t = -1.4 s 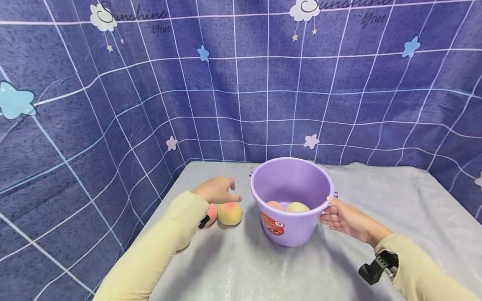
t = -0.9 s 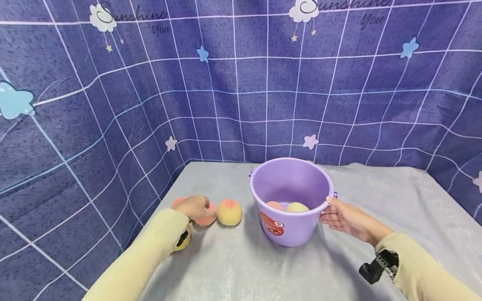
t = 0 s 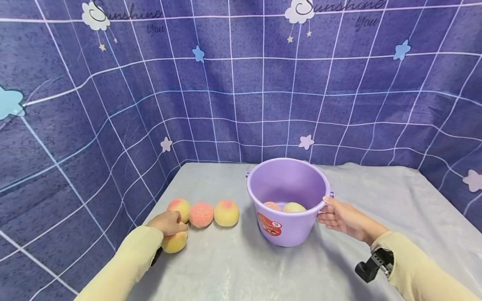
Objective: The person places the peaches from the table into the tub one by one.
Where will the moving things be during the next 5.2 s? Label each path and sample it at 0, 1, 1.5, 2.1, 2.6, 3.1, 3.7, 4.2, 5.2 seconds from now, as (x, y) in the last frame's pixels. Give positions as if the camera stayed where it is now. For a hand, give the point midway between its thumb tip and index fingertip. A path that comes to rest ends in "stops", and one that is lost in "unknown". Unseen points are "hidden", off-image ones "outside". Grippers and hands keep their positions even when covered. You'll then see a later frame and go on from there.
yellow peach with pink blush: (174, 240) (176, 238) (176, 238) (176, 235) (182, 230) (185, 216) (196, 195) (212, 186) (247, 173)
left hand: (178, 227) (179, 233) (177, 238) (177, 234) (183, 227) (187, 214) (197, 193) (214, 185) (248, 171)

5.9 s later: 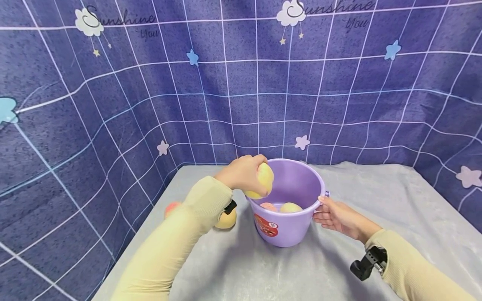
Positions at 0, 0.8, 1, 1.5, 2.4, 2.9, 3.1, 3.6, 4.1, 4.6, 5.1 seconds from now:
yellow peach with pink blush: (259, 181) (280, 177) (282, 177) (284, 178) (283, 181) (281, 181) (281, 182) (281, 184) (281, 200) (292, 207) (292, 207)
left hand: (262, 178) (283, 174) (285, 174) (287, 176) (286, 177) (284, 179) (285, 179) (284, 185) (285, 179) (284, 180) (257, 180)

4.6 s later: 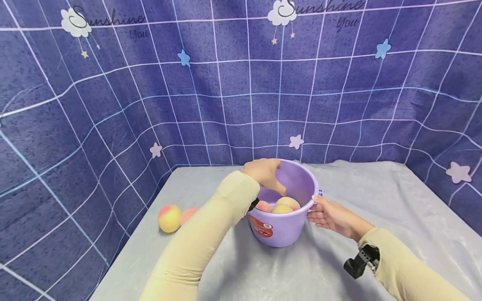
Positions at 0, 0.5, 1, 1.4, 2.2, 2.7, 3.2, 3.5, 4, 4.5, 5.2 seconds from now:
left hand: (278, 180) (251, 180) (230, 183) (219, 186) (219, 205) (217, 214) (219, 215) (218, 216) (220, 215) (221, 215) (218, 212)

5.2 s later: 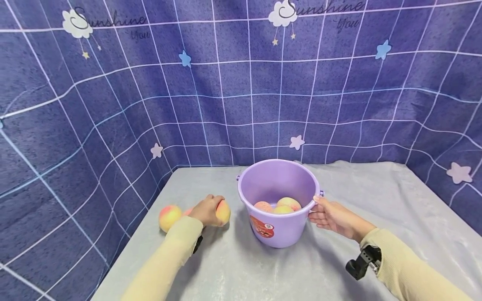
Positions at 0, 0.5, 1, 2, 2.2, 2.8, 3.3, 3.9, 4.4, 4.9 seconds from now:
yellow peach with pink tip: (219, 212) (217, 205) (217, 200) (228, 183) (235, 183) (257, 179) (259, 180) (272, 183) stops
left hand: (219, 213) (216, 205) (216, 198) (229, 180) (235, 180) (256, 177) (259, 178) (272, 179) (274, 174) (273, 174)

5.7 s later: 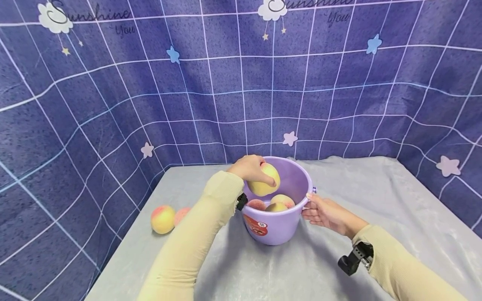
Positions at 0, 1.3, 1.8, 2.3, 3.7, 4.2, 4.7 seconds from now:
yellow peach with pink tip: (264, 179) (254, 199) stops
left hand: (265, 177) (256, 176) (234, 179) (216, 186) (193, 201) (191, 197) (191, 212)

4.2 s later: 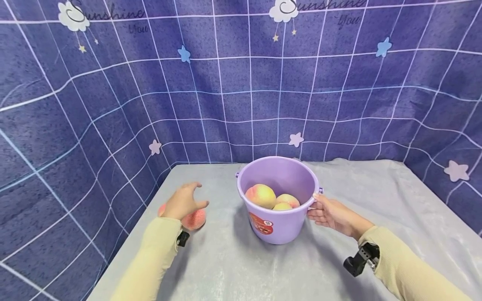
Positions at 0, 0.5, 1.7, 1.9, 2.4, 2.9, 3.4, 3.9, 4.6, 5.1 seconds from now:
pink peach: (194, 219) (194, 219) (196, 214) (196, 214) (197, 217) (198, 213) (201, 207) (201, 201) (211, 190) (223, 178)
left hand: (199, 194) (198, 208) (196, 216) (197, 216) (197, 215) (198, 212) (201, 207) (203, 200) (212, 189) (220, 176)

